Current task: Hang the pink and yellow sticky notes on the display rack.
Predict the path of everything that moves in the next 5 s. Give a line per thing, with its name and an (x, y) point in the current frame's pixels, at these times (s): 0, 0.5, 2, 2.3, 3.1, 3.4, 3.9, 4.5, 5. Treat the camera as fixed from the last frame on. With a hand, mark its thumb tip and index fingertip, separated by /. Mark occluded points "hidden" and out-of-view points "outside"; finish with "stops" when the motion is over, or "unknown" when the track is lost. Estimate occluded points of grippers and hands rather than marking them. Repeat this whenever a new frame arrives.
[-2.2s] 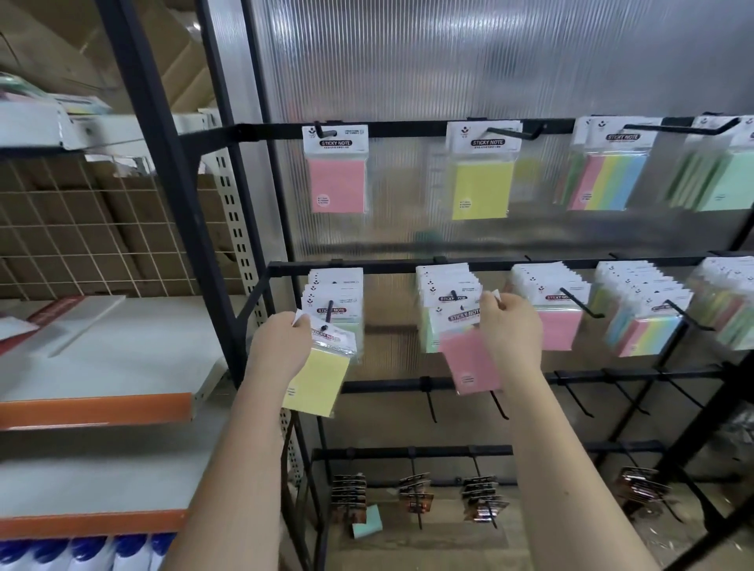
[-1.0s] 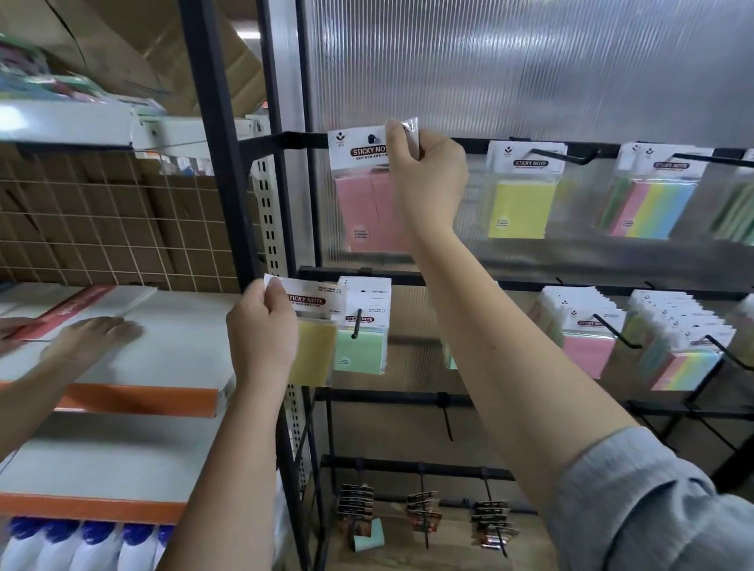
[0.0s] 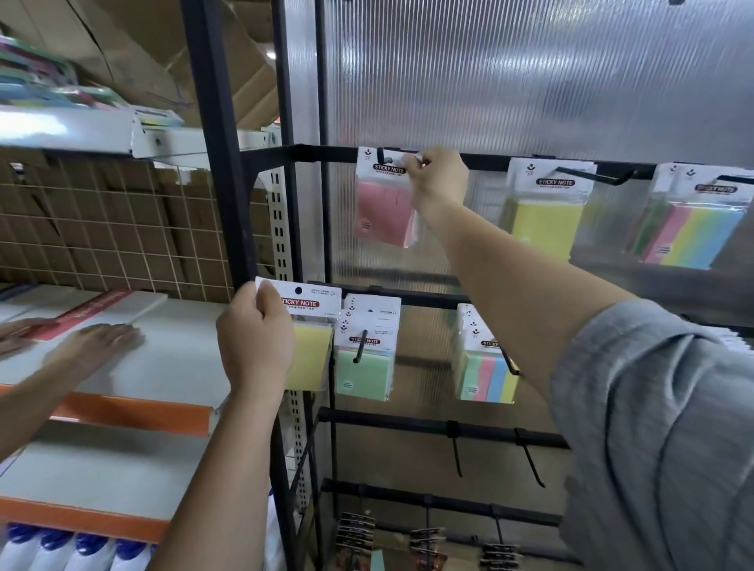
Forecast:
yellow sticky note pack: (302, 337) (313, 342) outside outside (661, 260) (631, 230) (618, 231) (571, 217) (560, 212)
left hand: (259, 282)/(268, 319) (274, 280)/(284, 318) outside outside (620, 181)/(630, 235) (602, 155)/(612, 201) (590, 168)/(601, 212) (554, 162)/(547, 191) (545, 170)/(538, 187)
right hand: (411, 158)/(415, 179) (452, 203)/(436, 211) outside outside (699, 356)/(674, 347) (678, 356)/(656, 354) (667, 351)/(645, 346) (658, 351)/(641, 348) (664, 348)/(648, 341)

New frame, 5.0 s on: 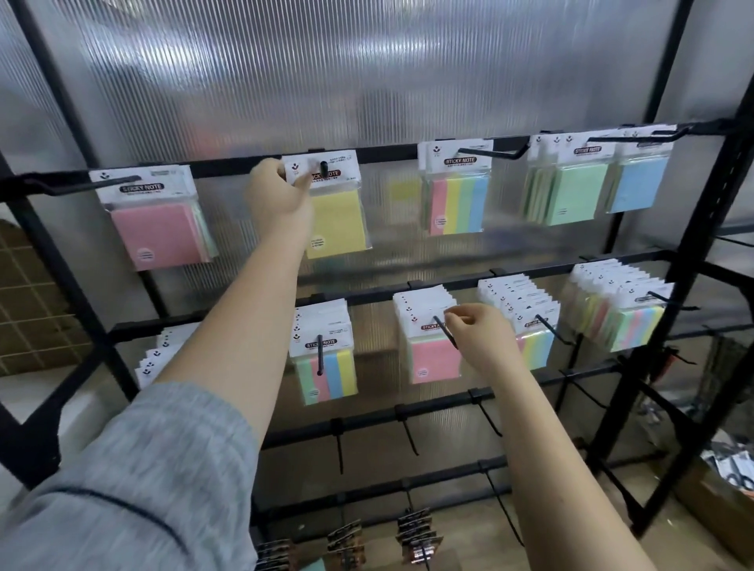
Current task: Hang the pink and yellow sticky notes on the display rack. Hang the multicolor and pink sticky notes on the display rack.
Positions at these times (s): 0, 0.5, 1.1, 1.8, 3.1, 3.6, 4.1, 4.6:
pink sticky note pack: (434, 348) (434, 348) (432, 350) (463, 370) (462, 344) (505, 338) (583, 290) (600, 285)
multicolor sticky note pack: (323, 366) (323, 366) (323, 366) (323, 366) (323, 410) (334, 393) (455, 299) (520, 226)
left hand: (306, 166)/(293, 186) (296, 234)/(289, 230) (289, 355)/(296, 353) (287, 358)/(280, 348) (289, 356)/(295, 386) (309, 324)/(304, 360) (417, 251)/(421, 289) (475, 177)/(484, 224)
right hand: (452, 311)/(445, 307) (460, 314)/(453, 305) (458, 336)/(459, 331) (473, 326)/(477, 345) (483, 291)/(478, 318) (534, 288)/(553, 323) (603, 237)/(627, 271) (633, 232)/(623, 265)

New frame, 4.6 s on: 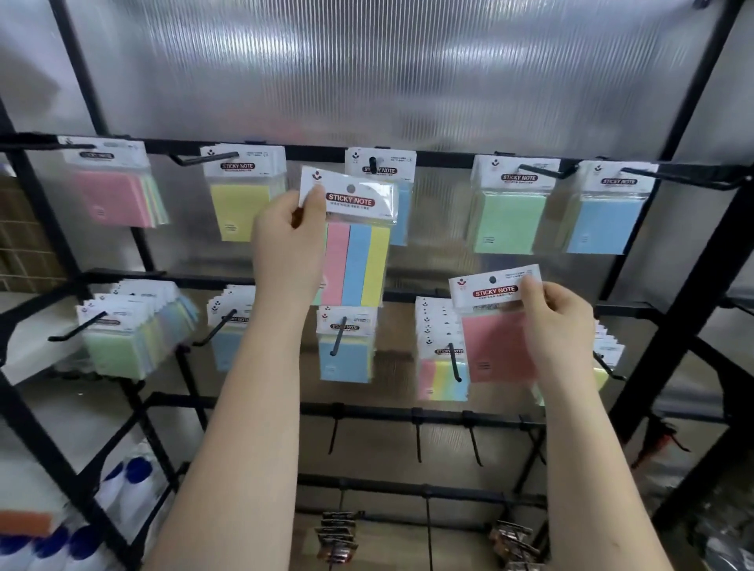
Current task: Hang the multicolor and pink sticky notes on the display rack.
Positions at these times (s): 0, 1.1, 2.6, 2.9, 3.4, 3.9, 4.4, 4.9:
pink sticky note pack: (497, 325) (502, 338) (499, 320) (501, 321) (515, 320) (480, 314) (326, 310) (115, 313)
multicolor sticky note pack: (350, 240) (372, 203) (363, 196) (379, 204) stops
left hand: (317, 184)/(297, 230) (350, 139)/(326, 184) (351, 150)/(347, 172) (359, 170)/(351, 190) (361, 170)/(350, 171) (319, 239)/(325, 241) (126, 293)/(140, 293) (24, 323)/(41, 325)
right hand: (529, 273)/(525, 308) (536, 285)/(529, 321) (533, 271)/(529, 306) (535, 271)/(529, 304) (551, 269)/(539, 298) (507, 263)/(492, 296) (334, 266)/(332, 293) (125, 266)/(111, 294)

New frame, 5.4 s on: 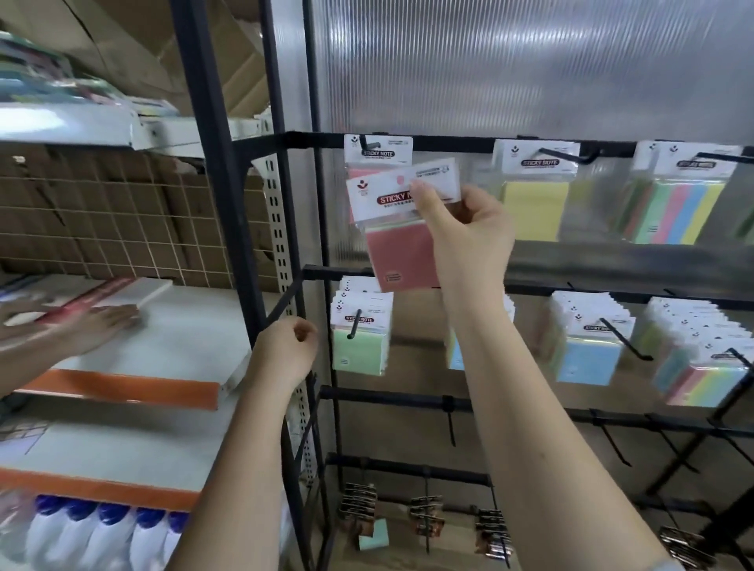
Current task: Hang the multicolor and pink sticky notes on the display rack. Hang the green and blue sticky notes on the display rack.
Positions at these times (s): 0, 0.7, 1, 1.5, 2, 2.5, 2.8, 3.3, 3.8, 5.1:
pink sticky note pack: (404, 227) (370, 189) (366, 190) (375, 188) (376, 184) (376, 184) (376, 184) (376, 184) (376, 184) hidden
green sticky note pack: (359, 340) (359, 340) (359, 340) (359, 340) (359, 340) (360, 351) (356, 359) (342, 360) (350, 367) outside
blue sticky note pack: (456, 347) (456, 347) (456, 347) (456, 347) (456, 347) (456, 347) (456, 347) (472, 346) (504, 389) outside
left hand: (311, 327)/(320, 325) (304, 310)/(315, 314) (309, 303)/(320, 305) (322, 307)/(331, 311) (332, 322)/(335, 313) (334, 317)/(339, 339) (331, 316)/(337, 339) (316, 295)/(323, 315) (323, 299)/(333, 319) outside
right hand: (412, 175)/(416, 191) (382, 137)/(380, 152) (379, 136)/(375, 151) (384, 144)/(393, 170) (407, 163)/(421, 156) (500, 268)/(490, 267) (526, 312)/(523, 303) (499, 331)/(497, 331) (530, 345)/(526, 375) outside

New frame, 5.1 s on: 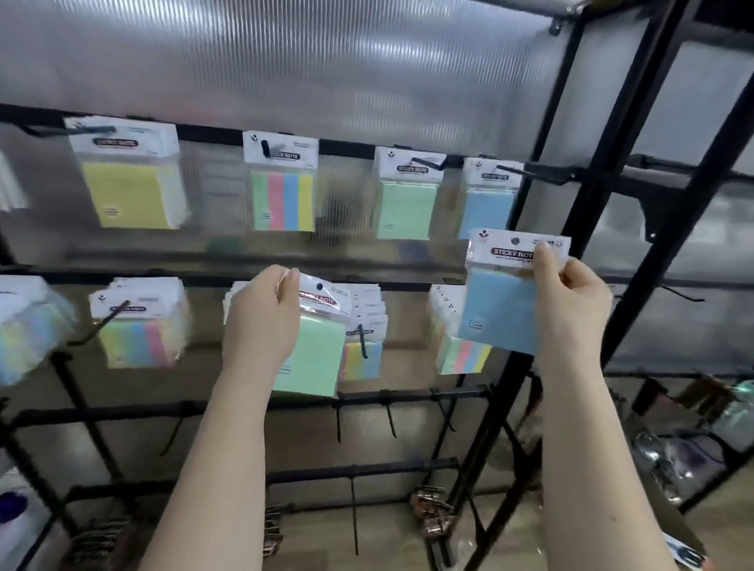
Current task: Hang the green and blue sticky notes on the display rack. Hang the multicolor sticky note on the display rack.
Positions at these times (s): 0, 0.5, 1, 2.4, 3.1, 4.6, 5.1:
green sticky note pack: (310, 337) (384, 309) (406, 267) (428, 209) (409, 195) stops
blue sticky note pack: (509, 293) (567, 225) (544, 223) (491, 201) stops
multicolor sticky note pack: (467, 351) (467, 351) (467, 351) (467, 351) (467, 351) (510, 355) (515, 344)
multicolor sticky note pack: (363, 351) (363, 351) (363, 351) (363, 351) (363, 351) (362, 358) (359, 396)
left hand: (289, 268)/(284, 304) (367, 240)/(368, 273) (390, 194)/(390, 221) (421, 151)/(408, 183) (392, 175)/(379, 173) (352, 336)/(345, 342) (340, 345)/(352, 360)
right hand: (545, 240)/(527, 276) (584, 174)/(578, 203) (562, 179)/(553, 202) (486, 267)/(485, 255) (513, 314)/(507, 303) (546, 336)/(546, 354) (548, 321)/(545, 342)

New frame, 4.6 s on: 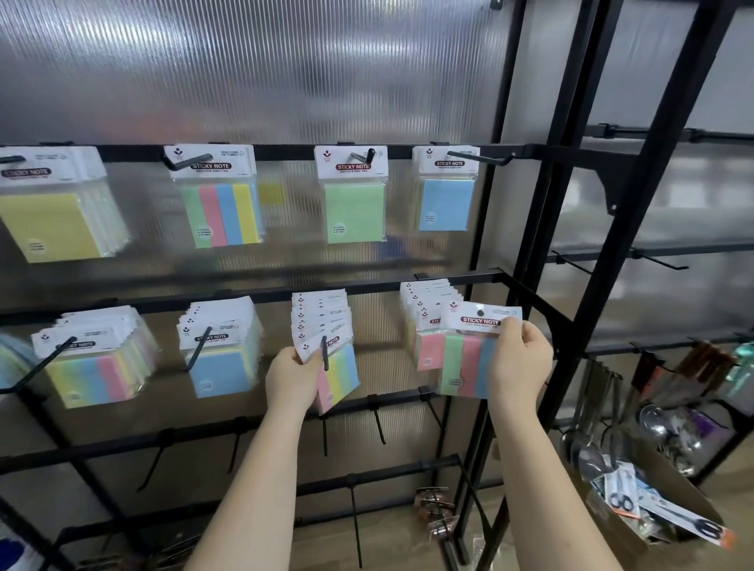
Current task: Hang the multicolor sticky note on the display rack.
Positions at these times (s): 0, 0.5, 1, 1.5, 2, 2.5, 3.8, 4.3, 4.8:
multicolor sticky note pack: (476, 351) (480, 341) (410, 337) (190, 276) (138, 218) (156, 218) (205, 199) (205, 199) hidden
multicolor sticky note pack: (331, 369) (330, 412) (230, 403) outside outside outside outside outside outside
left hand: (316, 347)/(311, 354) (299, 360)/(312, 374) (201, 334)/(209, 340) (34, 294)/(33, 326) (11, 281)/(25, 308) (16, 272)/(35, 298) outside outside (113, 158)/(106, 184)
right hand: (512, 327)/(511, 347) (510, 312)/(506, 334) (432, 293)/(421, 326) (221, 224)/(205, 264) (180, 158)/(191, 206) (191, 164)/(167, 209) (208, 247)/(220, 235) (192, 324)/(190, 324) (283, 333)/(264, 353)

